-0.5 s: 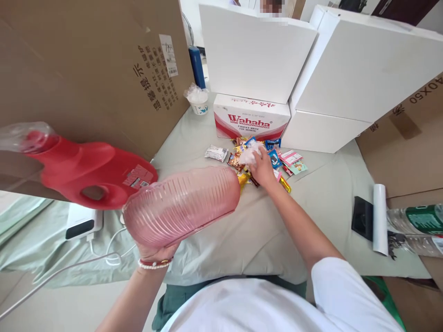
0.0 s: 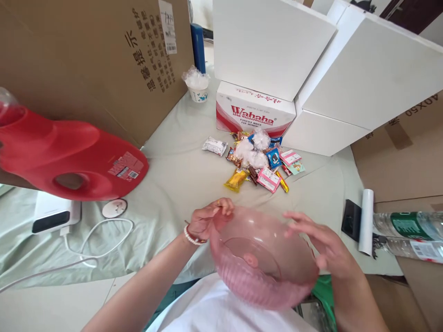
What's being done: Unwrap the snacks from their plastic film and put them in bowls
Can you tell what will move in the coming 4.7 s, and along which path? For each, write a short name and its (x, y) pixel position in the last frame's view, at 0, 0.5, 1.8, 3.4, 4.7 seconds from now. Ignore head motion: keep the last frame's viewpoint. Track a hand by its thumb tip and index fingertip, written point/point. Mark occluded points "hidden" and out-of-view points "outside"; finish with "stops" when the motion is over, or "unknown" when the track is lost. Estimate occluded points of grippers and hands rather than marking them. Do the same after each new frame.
pink translucent bowl: (262, 258) (351, 172) (332, 167) stops
paper cup stuffed with plastic film: (198, 86) (198, 86) hidden (202, 173) (202, 173)
clear plastic film sheet: hidden hidden hidden (268, 229) (258, 235)
left hand: (219, 210)/(222, 214) (246, 202)/(250, 200) unknown
right hand: (320, 264)/(288, 228) (353, 198)/(358, 201) unknown

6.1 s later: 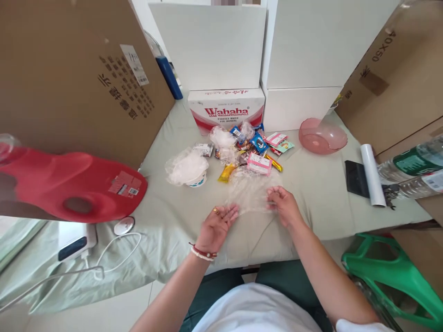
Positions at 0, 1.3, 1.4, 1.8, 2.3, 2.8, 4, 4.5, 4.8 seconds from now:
clear plastic film sheet: (251, 192) (256, 209) (258, 209) (256, 218) (252, 217) stops
pink snack packet: (259, 163) (259, 163) (259, 163) (259, 163) (259, 163) (257, 160) (244, 214) stops
pink snack packet: (276, 139) (276, 139) (276, 139) (276, 139) (276, 139) (276, 139) (277, 139) (277, 152) (238, 211)
left hand: (227, 215)/(224, 210) (235, 201)/(237, 201) (237, 206)/(236, 200) (225, 232)/(234, 200) (226, 205)/(232, 195) (228, 213)/(228, 195) (223, 215)/(223, 193) (226, 213)/(224, 193) (223, 212)/(224, 193)
right hand: (268, 188)/(271, 190) (274, 204)/(274, 207) (277, 205)/(277, 207) (287, 208)/(283, 200) (222, 265)/(214, 245) (259, 170)/(261, 152) (280, 143)/(275, 136) (277, 163)/(279, 155) (241, 223)/(240, 205)

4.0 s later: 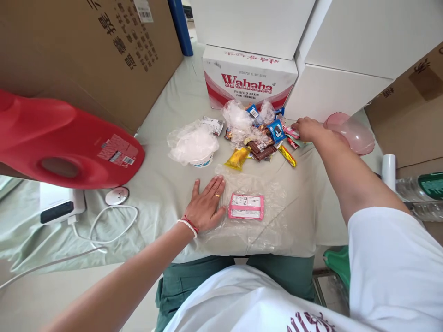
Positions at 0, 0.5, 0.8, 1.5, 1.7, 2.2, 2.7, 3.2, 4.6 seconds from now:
clear plastic film sheet: (251, 210) (251, 210) (251, 210) (251, 210) (251, 210) (245, 210) (245, 198) (247, 199) (256, 209)
pink snack packet: (292, 132) (297, 148) (241, 205) (241, 207) (243, 208) (248, 206) stops
left hand: (223, 205)/(226, 181) (227, 204)/(227, 181) (224, 201)/(227, 181) (223, 199)/(225, 180) (219, 198)/(222, 178) (201, 251)/(216, 221) (212, 198)/(210, 200) (219, 221)/(226, 209) (226, 205)/(226, 207)
right hand: (294, 137)/(290, 128) (292, 160)/(296, 152) (242, 217)/(243, 197) (243, 218)/(242, 195) (242, 222)/(241, 195) (269, 244)/(260, 243) (272, 203)/(269, 204) (250, 183)/(251, 175) (251, 222)/(235, 214)

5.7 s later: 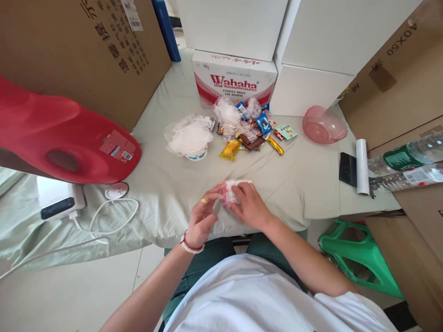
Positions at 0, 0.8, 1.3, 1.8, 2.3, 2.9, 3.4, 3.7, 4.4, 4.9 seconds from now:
clear plastic film sheet: (237, 191) (234, 204) (354, 111) (313, 130) stops
clear plastic film sheet: (230, 125) (230, 125) (230, 125) (230, 125) (252, 164) (256, 189) (245, 189) (247, 192) (249, 186) (256, 195)
pink snack packet: (235, 194) (234, 204) (354, 111) (313, 130) stops
pink snack packet: (237, 191) (237, 200) (355, 112) hidden hidden hidden hidden hidden hidden hidden
left hand: (217, 216)/(224, 201) (241, 202)/(238, 197) (187, 211)/(184, 201) (191, 211)/(188, 198) (220, 201)/(226, 203) (233, 178)/(234, 183) (216, 177)/(222, 183) (217, 183)/(217, 187) (223, 160)/(223, 166) (244, 189)/(246, 179)
right hand: (226, 206)/(228, 192) (246, 205)/(243, 191) (363, 110)/(369, 103) (277, 107)/(277, 107) (261, 171)/(261, 169) (278, 186)/(272, 188) (264, 178)/(263, 177) (271, 181)/(270, 181) (274, 184)/(273, 183) (279, 177)/(279, 180)

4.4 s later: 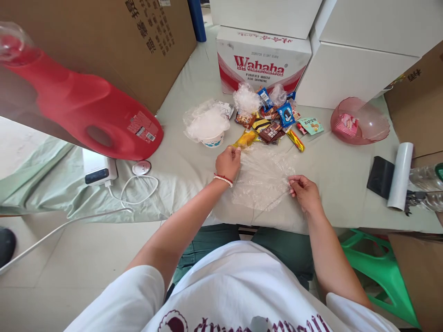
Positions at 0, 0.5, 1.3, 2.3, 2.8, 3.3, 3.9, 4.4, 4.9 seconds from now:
clear plastic film sheet: (262, 178) (267, 189) (270, 189) (267, 182) (267, 182) (267, 182) (267, 182) (267, 182) (261, 194)
brown chocolate snack packet: (271, 133) (271, 133) (271, 133) (273, 133) (274, 134) (288, 235) (256, 179) (259, 184) (265, 183)
left hand: (238, 148)/(237, 154) (256, 181)/(260, 171) (250, 181)/(251, 167) unknown
right hand: (289, 180)/(288, 179) (296, 173)/(295, 176) (301, 177)/(299, 177) unknown

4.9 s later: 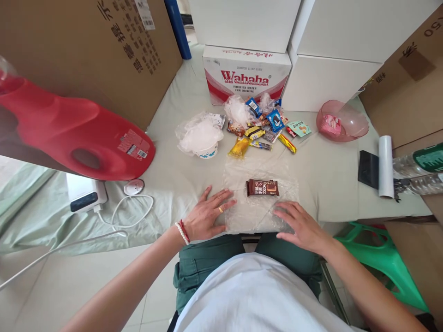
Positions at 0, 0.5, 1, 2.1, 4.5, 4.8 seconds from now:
clear plastic film sheet: (262, 198) (260, 183) (263, 181) (266, 185) hidden (338, 125)
brown chocolate snack packet: (263, 188) (263, 188) (263, 188) (262, 184) hidden (338, 125)
left hand: (227, 223)/(236, 203) (229, 180)/(226, 182) (246, 190)/(252, 184) (267, 196)/(270, 189) (215, 206)/(221, 196) (215, 206)/(221, 197)
right hand: (279, 228)/(272, 215) (287, 173)/(284, 171) (261, 167)/(257, 165) (274, 200)/(264, 201) (352, 100)/(362, 115) (336, 111)/(342, 123)

